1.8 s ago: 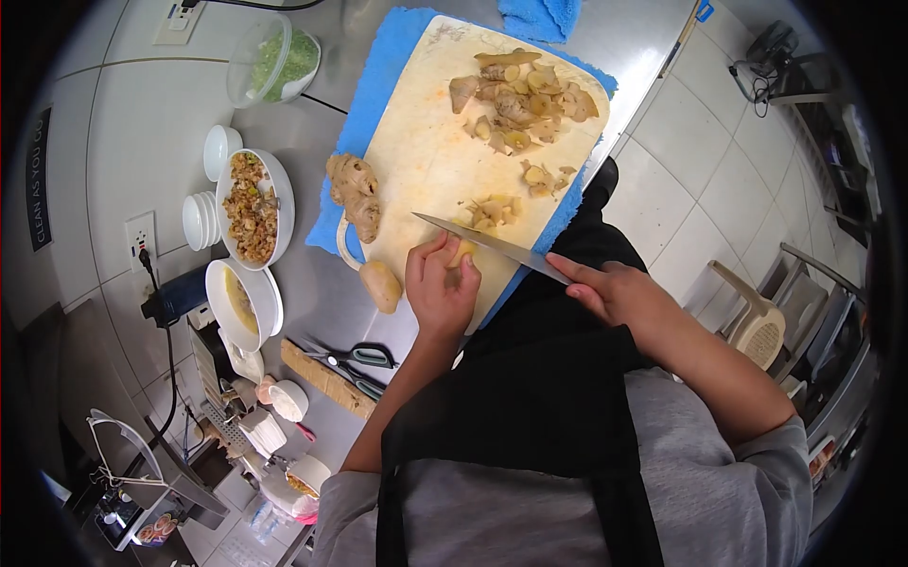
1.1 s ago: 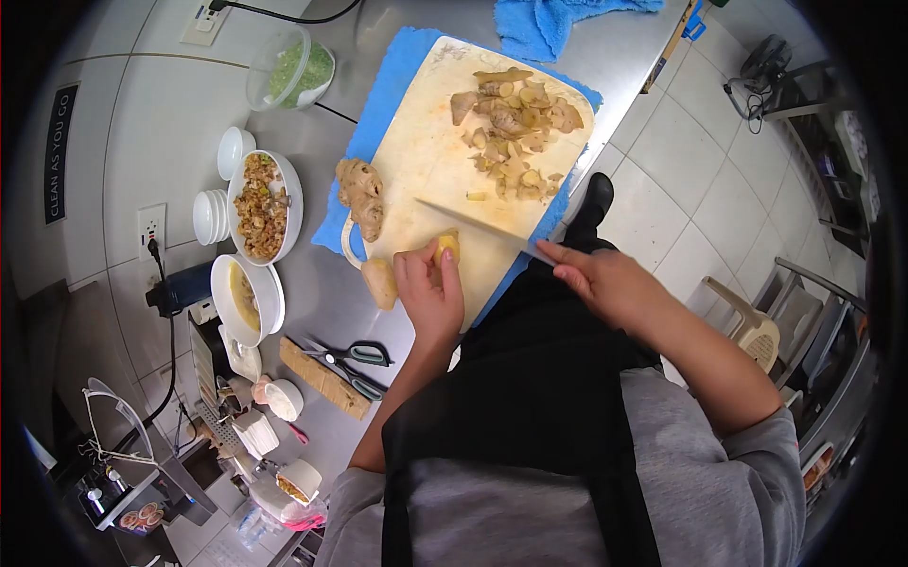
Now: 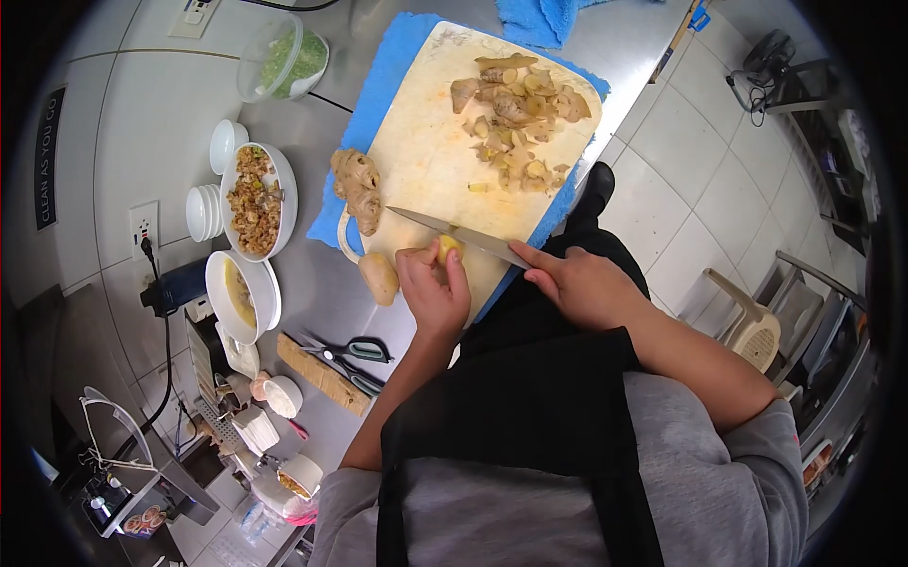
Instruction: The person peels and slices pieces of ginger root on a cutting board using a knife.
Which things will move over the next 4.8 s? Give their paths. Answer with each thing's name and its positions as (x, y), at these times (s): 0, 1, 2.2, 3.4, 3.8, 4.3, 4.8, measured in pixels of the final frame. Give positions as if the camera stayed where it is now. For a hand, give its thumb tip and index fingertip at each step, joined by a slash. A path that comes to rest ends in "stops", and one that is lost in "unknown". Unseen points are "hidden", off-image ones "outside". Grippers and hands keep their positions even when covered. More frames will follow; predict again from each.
kitchen knife with orange handle: (485, 242) (542, 276) (523, 254) (550, 280) (520, 255) (530, 196) (547, 265)
small peeled ginger chunk: (448, 249) (456, 249) (467, 245) (465, 245) (465, 245) (460, 246) (446, 263)
left hand: (450, 252)/(438, 245) (465, 249)/(446, 242) (466, 247)/(446, 238) (463, 248)/(447, 240) (460, 248)/(445, 238) (452, 249)/(439, 235) (449, 279)/(436, 260)
right hand: (528, 273)/(517, 246) (590, 325)/(576, 282) (571, 297)/(558, 259) (597, 327)/(582, 289) (560, 292)/(548, 259) (578, 237)/(564, 213) (592, 291)/(583, 273)

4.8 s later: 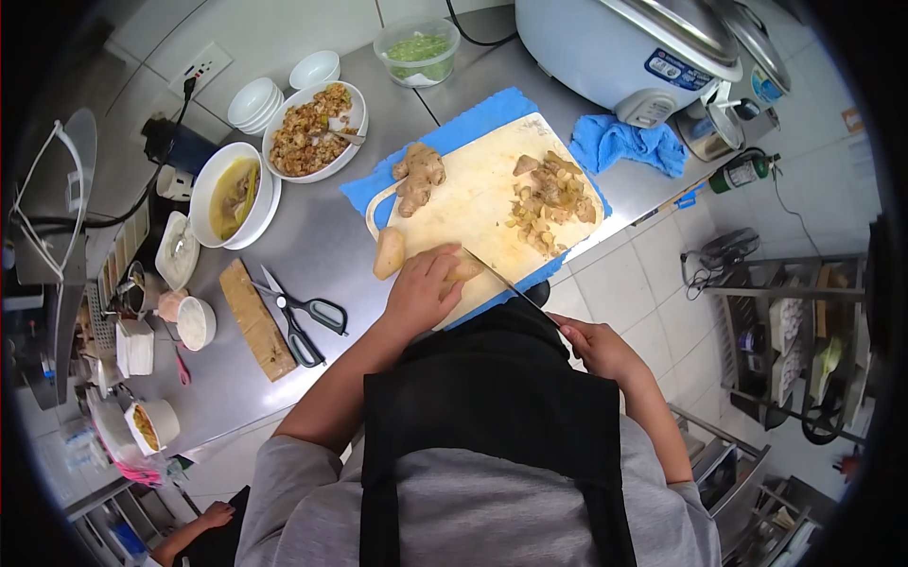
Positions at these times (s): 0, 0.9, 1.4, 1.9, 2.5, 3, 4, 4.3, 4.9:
kitchen knife with orange handle: (531, 302) (540, 312) (538, 310) (531, 295) (534, 297) (538, 306) (536, 305) (528, 269) (557, 245)
small peeled ginger chunk: (463, 266) (483, 266) (481, 266) (483, 264) (486, 266) (488, 266) (487, 266) (492, 261) (460, 237)
left hand: (455, 280)/(458, 260) (486, 280)/(481, 258) (485, 281)/(478, 263) (487, 279)/(479, 261) (487, 280)/(476, 266) (488, 279)/(478, 264) (486, 279)/(473, 266) (484, 279)/(471, 266) (449, 257)/(443, 236)
right hand: (560, 327)/(550, 320) (560, 354)/(563, 322) (561, 351)/(563, 318) (554, 335)/(554, 303) (557, 335)/(558, 301) (558, 344)/(561, 311) (555, 342)/(558, 310) (552, 305)/(548, 283) (582, 274)/(574, 260)

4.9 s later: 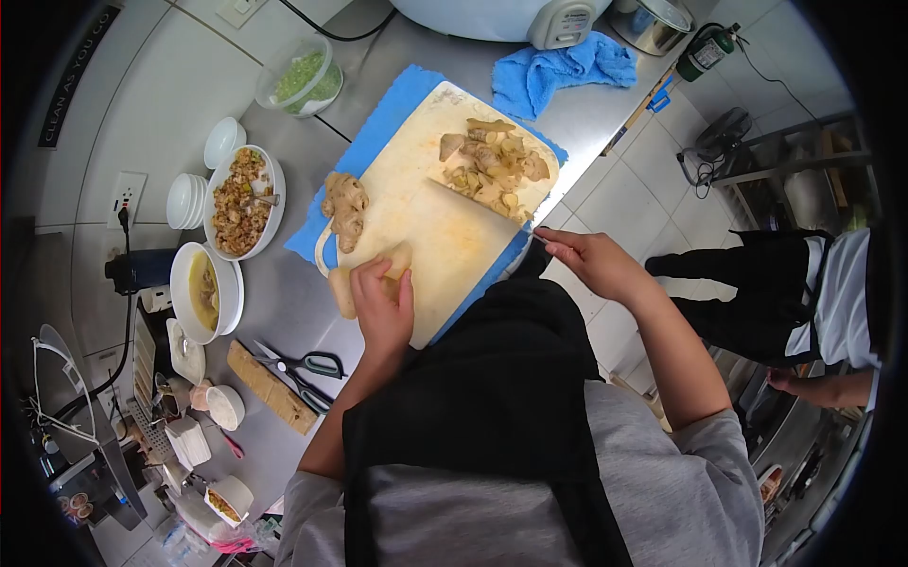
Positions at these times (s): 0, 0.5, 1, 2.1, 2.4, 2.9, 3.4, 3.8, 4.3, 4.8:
kitchen knife with orange handle: (508, 223) (532, 240) (580, 275) (536, 308) (547, 296) (546, 292) (541, 290) (532, 287) stops
small peeled ginger chunk: (396, 261) (403, 215) (403, 215) (403, 215) (403, 215) (403, 215) (403, 215) (403, 215) (403, 215) (365, 279)
left hand: (403, 277)/(385, 261) (508, 273)/(519, 221) (382, 198)/(399, 187) (434, 241)/(432, 226) (465, 287)/(459, 281) (472, 318)/(461, 309) (420, 305)/(443, 299) (419, 309)/(417, 302) (444, 243)/(452, 216) (390, 302)/(384, 274)
right hand: (545, 247)/(535, 231) (556, 282)/(555, 237) (601, 328)/(608, 292) (575, 336)/(569, 315) (582, 324)/(577, 304) (579, 319)/(574, 299) (572, 319)/(569, 299) stops

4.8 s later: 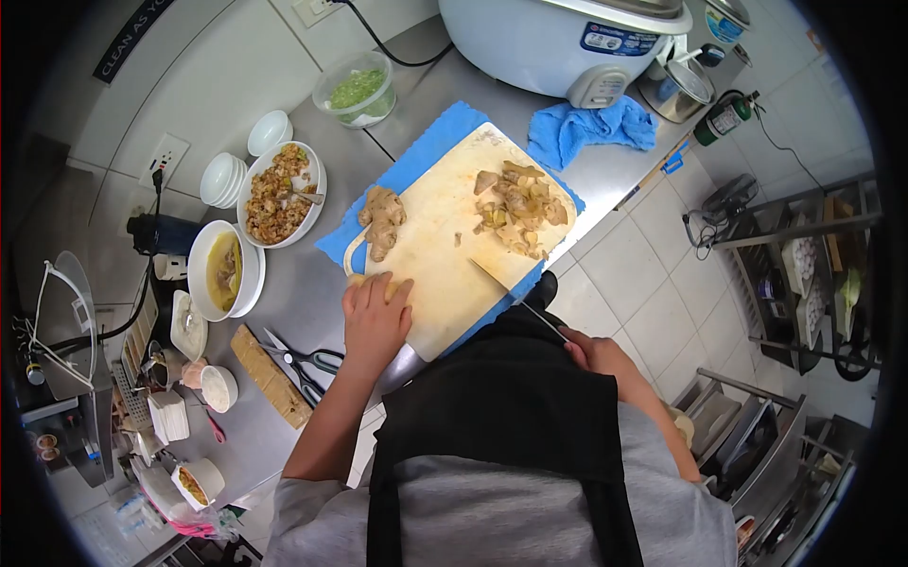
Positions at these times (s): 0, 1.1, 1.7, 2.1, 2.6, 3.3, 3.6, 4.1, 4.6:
kitchen knife with orange handle: (536, 313) (536, 314) (517, 310) (525, 323) (520, 313) (510, 298) (502, 303) (512, 320) (501, 310)
oblong peeled ginger chunk: (357, 289) (338, 322) stops
small knob of ginger: (512, 200) (481, 231) (468, 281) (468, 285) (469, 282) (470, 280) (458, 292) stops
left hand: (411, 313)/(410, 286) (482, 248)/(470, 222) (471, 292)/(465, 279) (471, 294)/(468, 283) (472, 293)/(470, 283) (475, 292)/(473, 277) (458, 307)/(460, 291) (465, 302)/(463, 295) (468, 304)/(465, 296)
right hand: (568, 345)/(564, 332) (565, 350)/(561, 329) (551, 354)/(545, 324) (560, 371)/(550, 336) (559, 356)/(550, 327) (541, 319)/(526, 317) (531, 328)/(519, 309) (544, 359)/(538, 329) (532, 343)/(524, 318)

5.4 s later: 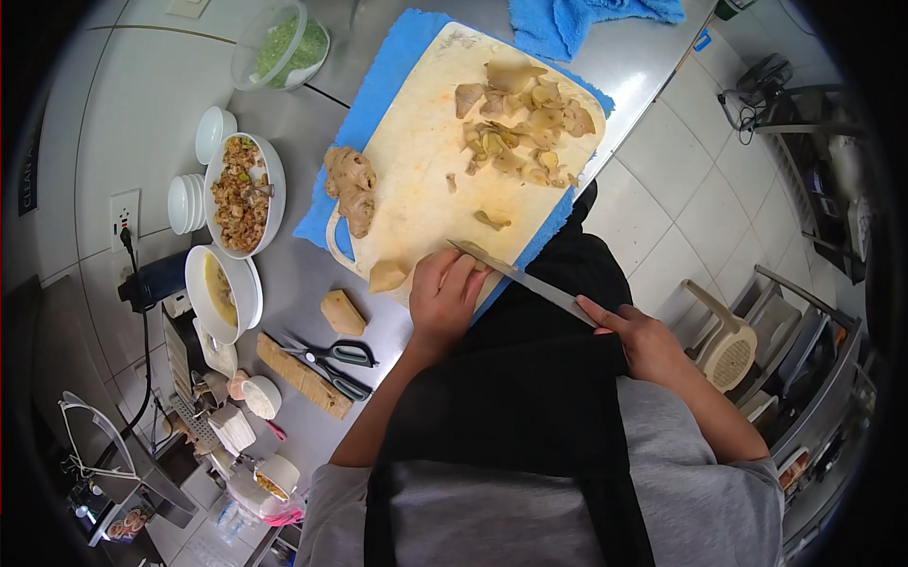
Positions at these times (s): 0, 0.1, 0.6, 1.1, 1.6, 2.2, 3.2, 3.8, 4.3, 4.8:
kitchen knife with orange handle: (545, 291) (546, 292) (537, 284) (519, 267) (522, 277) (540, 306) (526, 294) (515, 279) (525, 282) (538, 251)
small knob of ginger: (467, 262) (467, 262) (469, 261) (468, 259) (465, 272) (461, 276) (464, 273) (464, 268) (461, 268) (479, 240)
left hand: (483, 268)/(472, 256) (481, 269)/(472, 257) (483, 269)/(471, 259) (484, 268)/(472, 259) (478, 280)/(467, 264) (475, 282)/(464, 274) (479, 281)/(466, 272) (479, 281)/(463, 274) (476, 280)/(461, 272) (491, 250)/(478, 238)
right hand: (598, 334)/(581, 299) (599, 335)/(583, 300) (590, 328)/(575, 292) (568, 293)/(548, 279) (578, 316)/(560, 281) (598, 348)/(580, 311) (576, 335)/(561, 299) (557, 298)/(538, 289) (565, 294)/(562, 313) (571, 267)/(556, 269)

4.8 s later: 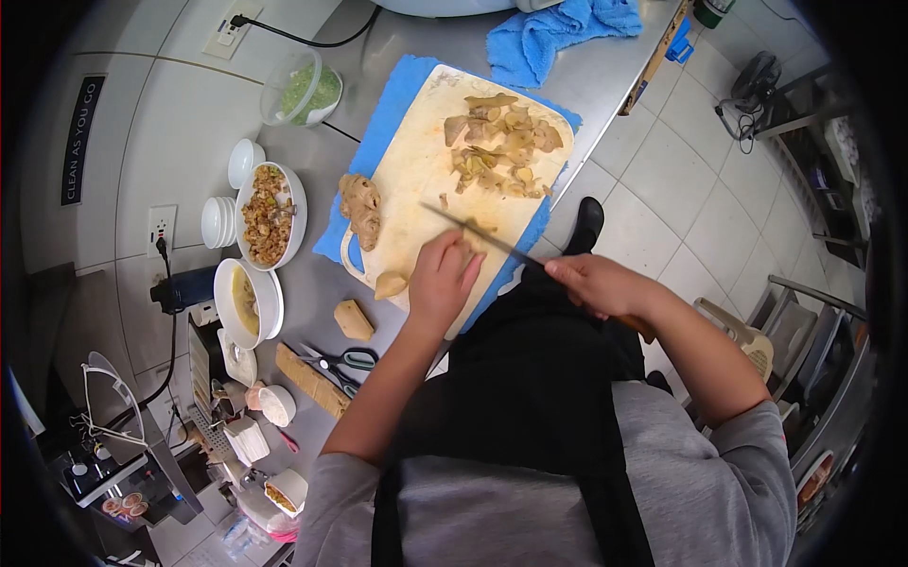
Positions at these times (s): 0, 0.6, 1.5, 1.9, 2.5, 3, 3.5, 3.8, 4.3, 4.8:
kitchen knife with orange handle: (519, 255) (509, 265) (514, 258) (532, 283) (518, 277) (507, 263) (513, 244) (510, 274) (533, 294) (532, 298)
small knob of ginger: (467, 248) (459, 251) (456, 252) stops
left hand: (479, 258)/(465, 246) (472, 263)/(454, 251) (468, 262)/(448, 253) (464, 264)/(449, 252) (465, 263)/(449, 252) (464, 264)/(450, 254) stops
right hand: (548, 266)/(541, 273) (546, 291)/(534, 269) (551, 282)/(540, 269) (577, 325)/(568, 289) (561, 312)/(552, 281) (541, 277)/(533, 279) (543, 262)/(537, 257) (550, 302)/(534, 272) (572, 340)/(564, 301) (568, 345)/(563, 304)

